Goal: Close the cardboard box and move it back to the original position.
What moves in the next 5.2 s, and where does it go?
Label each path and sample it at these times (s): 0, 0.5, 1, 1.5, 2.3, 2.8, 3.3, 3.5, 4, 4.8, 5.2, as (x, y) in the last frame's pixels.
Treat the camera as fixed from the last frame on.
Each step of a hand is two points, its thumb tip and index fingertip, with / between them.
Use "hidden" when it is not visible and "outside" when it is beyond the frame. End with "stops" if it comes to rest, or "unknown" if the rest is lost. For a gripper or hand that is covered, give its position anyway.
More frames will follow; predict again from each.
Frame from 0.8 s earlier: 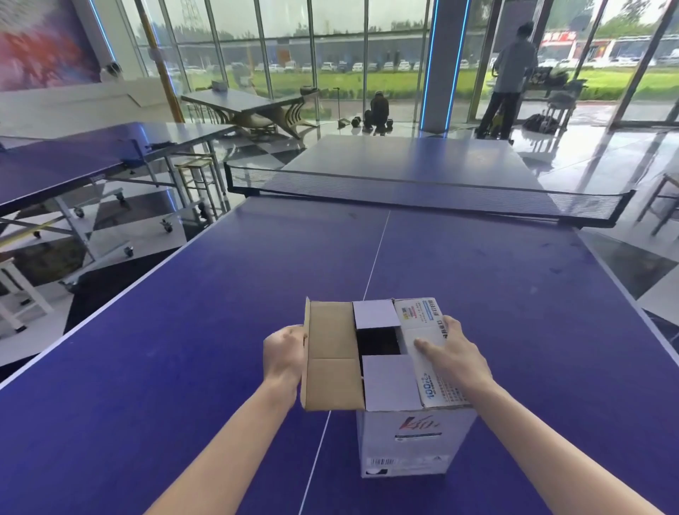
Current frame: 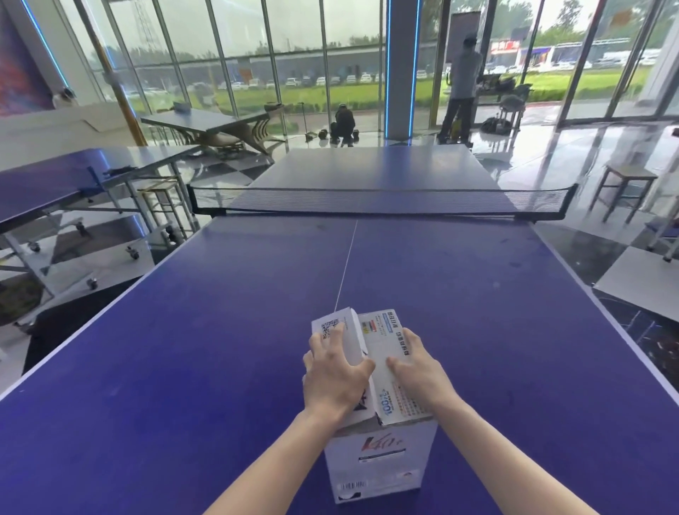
white cardboard box: (373, 404) (371, 404) (371, 404) (371, 403) (370, 405) (367, 403) (527, 369) outside outside outside outside
left hand: (368, 352)/(340, 321) (370, 361)/(349, 324) (365, 355)/(360, 330) (367, 349)/(352, 324) (357, 354)/(338, 326) (351, 355)/(330, 343) (493, 328)/(462, 323) outside/(637, 349) outside outside outside
right hand: (390, 353)/(401, 324) (392, 353)/(404, 325) (392, 353)/(406, 324) (393, 352)/(406, 323) (390, 352)/(404, 326) (386, 352)/(396, 360) (570, 335)/(572, 343) outside unknown

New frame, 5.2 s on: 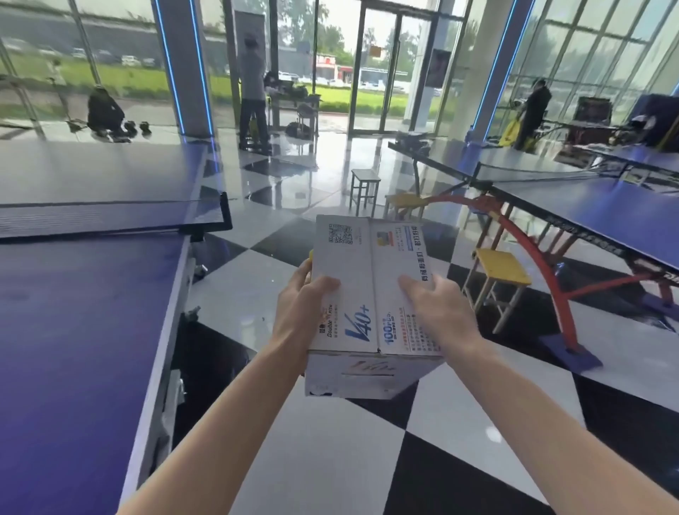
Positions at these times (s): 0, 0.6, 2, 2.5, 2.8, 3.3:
white cardboard box: (371, 304) (309, 251) (231, 288) (214, 327) (209, 333) (209, 335)
left hand: (336, 283)/(323, 255) (287, 242)/(283, 228) (218, 290)/(205, 290) (207, 331)/(195, 337) (206, 335)/(191, 342) (206, 336)/(207, 347)
right hand: (401, 271)/(400, 278) (320, 227)/(321, 238) (229, 275)/(233, 275) (212, 314)/(214, 314) (207, 321)/(206, 323) (212, 323)/(221, 329)

